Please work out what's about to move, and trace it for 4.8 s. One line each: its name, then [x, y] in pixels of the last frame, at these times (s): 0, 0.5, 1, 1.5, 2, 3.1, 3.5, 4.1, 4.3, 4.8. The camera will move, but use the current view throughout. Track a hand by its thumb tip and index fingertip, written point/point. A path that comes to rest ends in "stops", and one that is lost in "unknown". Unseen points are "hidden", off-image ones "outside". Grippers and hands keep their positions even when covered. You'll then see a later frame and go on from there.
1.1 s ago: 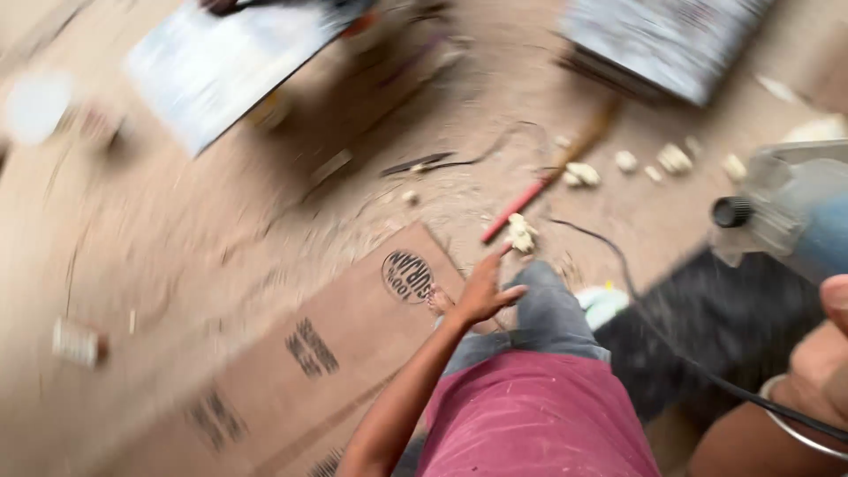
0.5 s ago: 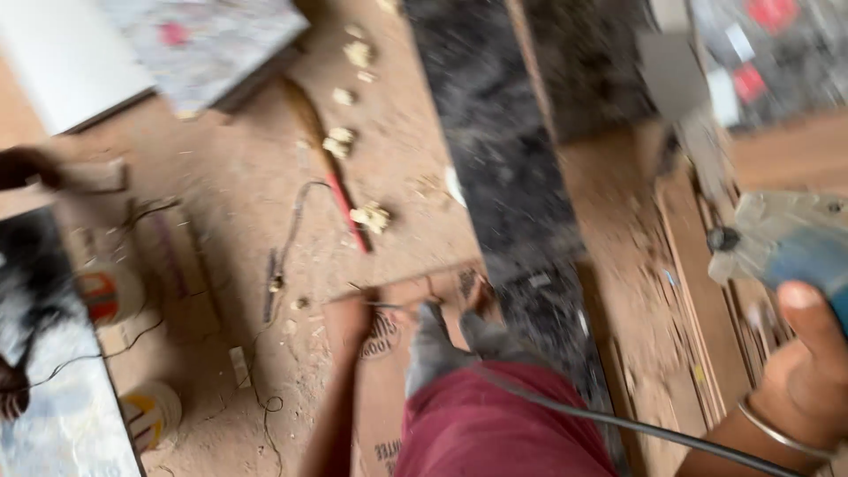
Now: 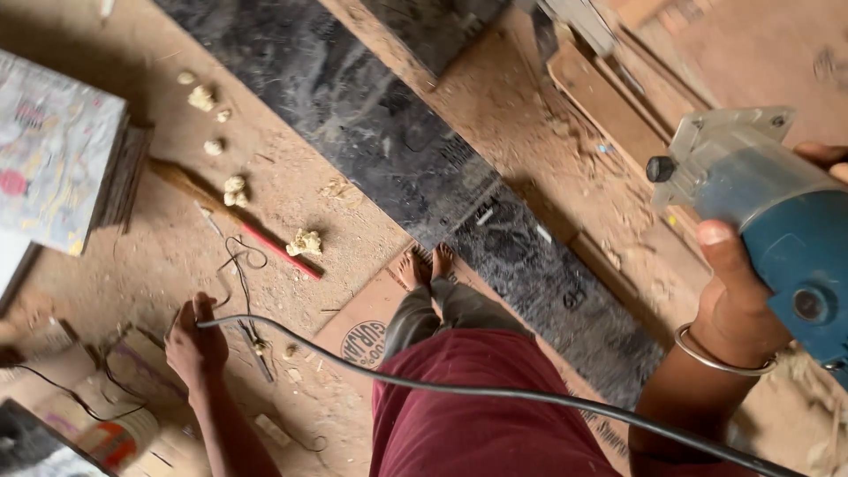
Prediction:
blue corded trim router: [779, 232] outside outside outside outside [552, 65] [544, 108] [511, 151] [510, 148] [505, 146]
left hand: [196, 297]/[206, 302] [202, 197]/[224, 229] [315, 136]/[317, 143] [379, 143]/[383, 165] [417, 186]/[408, 207] [424, 198]/[408, 202] [423, 235]/[406, 216] [430, 204]/[420, 198] stops
right hand: [705, 227]/[801, 194] [775, 334]/outside outside outside [633, 9]/outside [549, 79]/[543, 61] [536, 128]/[529, 112] [507, 173]/[504, 156] [505, 171]/[502, 157] [512, 167]/[500, 156]

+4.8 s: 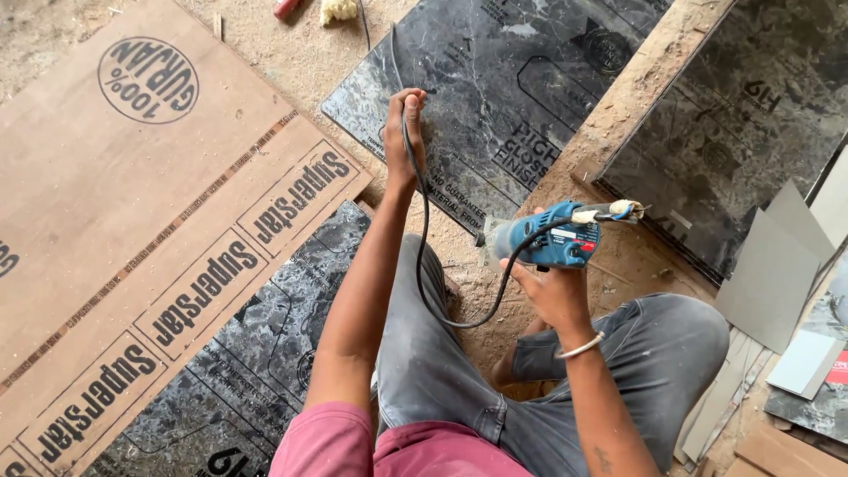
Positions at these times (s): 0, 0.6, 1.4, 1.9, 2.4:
blue corded trim router: [546, 237] [536, 235] [516, 229] [524, 197] [559, 154]
left hand: [409, 96]/[420, 90] [406, 97]/[418, 89] [401, 108]/[412, 104] stops
right hand: [501, 262]/[522, 234] [480, 242]/[510, 230] [473, 235]/[517, 218] [483, 211]/[528, 196] [514, 172]/[557, 160]

